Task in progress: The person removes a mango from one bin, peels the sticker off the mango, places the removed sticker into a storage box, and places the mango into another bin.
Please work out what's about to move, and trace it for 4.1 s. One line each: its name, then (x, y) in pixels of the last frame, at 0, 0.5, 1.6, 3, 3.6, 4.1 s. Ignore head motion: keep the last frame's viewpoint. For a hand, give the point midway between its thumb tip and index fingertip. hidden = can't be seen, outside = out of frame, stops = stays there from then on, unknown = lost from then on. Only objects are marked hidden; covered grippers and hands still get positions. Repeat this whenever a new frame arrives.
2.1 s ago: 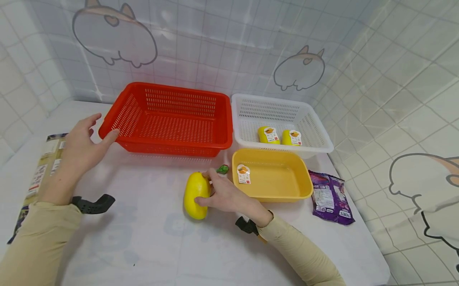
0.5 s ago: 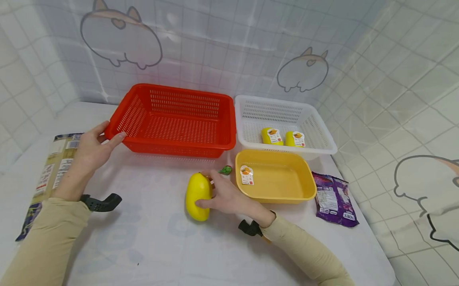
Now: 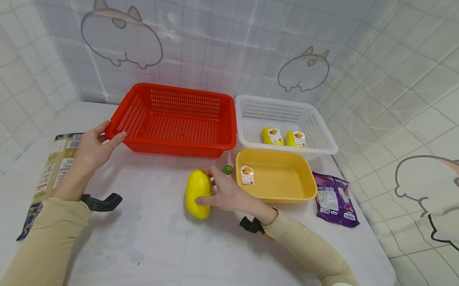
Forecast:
yellow mango: (198, 194) (193, 189) (185, 164) (179, 134) (181, 123) (183, 117)
right hand: (190, 186) (186, 182) (177, 155) (170, 124) (171, 113) (174, 108)

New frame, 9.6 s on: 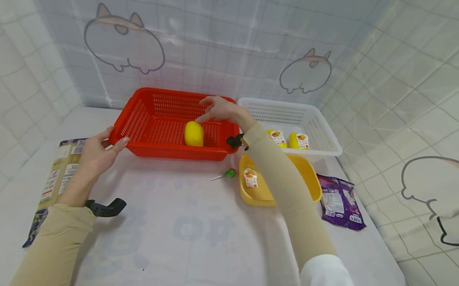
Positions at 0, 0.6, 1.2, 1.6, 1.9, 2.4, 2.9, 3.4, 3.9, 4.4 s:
right hand: (190, 112) (194, 118) (202, 126) (209, 129) (215, 131) (228, 130) (243, 127) (255, 127) (264, 126) (267, 129)

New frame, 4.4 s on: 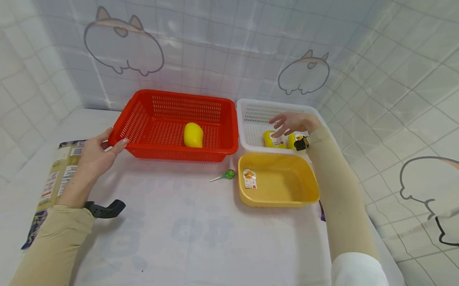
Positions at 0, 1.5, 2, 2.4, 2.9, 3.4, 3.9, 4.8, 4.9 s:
yellow mango: (273, 141) (270, 139) (270, 140) (269, 139) (270, 134) (269, 131) (270, 128) (269, 132) (269, 132)
white fruit label sticker: (277, 140) (271, 138) (270, 138) (270, 137) (270, 130) (270, 128) (272, 124) (273, 129) (273, 130)
right hand: (266, 130) (265, 139) (264, 140) (264, 139) (263, 132) (264, 130) (266, 127) (266, 131) (266, 132)

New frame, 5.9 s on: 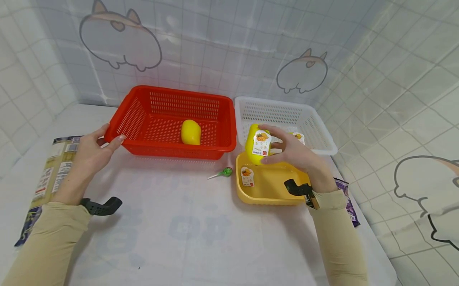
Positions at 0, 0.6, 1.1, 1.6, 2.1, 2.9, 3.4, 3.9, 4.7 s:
yellow mango: (257, 145) (240, 157) (231, 166) (215, 182) (205, 195) (202, 199) stops
white fruit label sticker: (261, 143) (243, 157) (234, 165) (217, 182) (205, 196) stops
left hand: (104, 127) (104, 127) (104, 126) (104, 127) (104, 127) (119, 119) (165, 150) (180, 176) (195, 197)
right hand: (253, 144) (235, 160) (225, 167) (208, 184) (197, 198) (195, 199) (198, 199) (195, 198) (199, 195)

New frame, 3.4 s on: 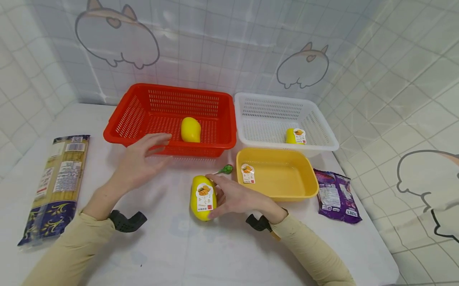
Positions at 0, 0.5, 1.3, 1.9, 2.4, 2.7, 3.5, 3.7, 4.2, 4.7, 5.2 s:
white fruit label sticker: (204, 197) (203, 196) (204, 195) (208, 196) (208, 196) (208, 196) (208, 197) (208, 197) (208, 196) (208, 195) (211, 188)
left hand: (164, 148) (180, 174) (196, 195) stops
right hand: (199, 197) (196, 197) (199, 193) (206, 189) (205, 188) (205, 189) (204, 189) (204, 189) (203, 188) (202, 188) (207, 182)

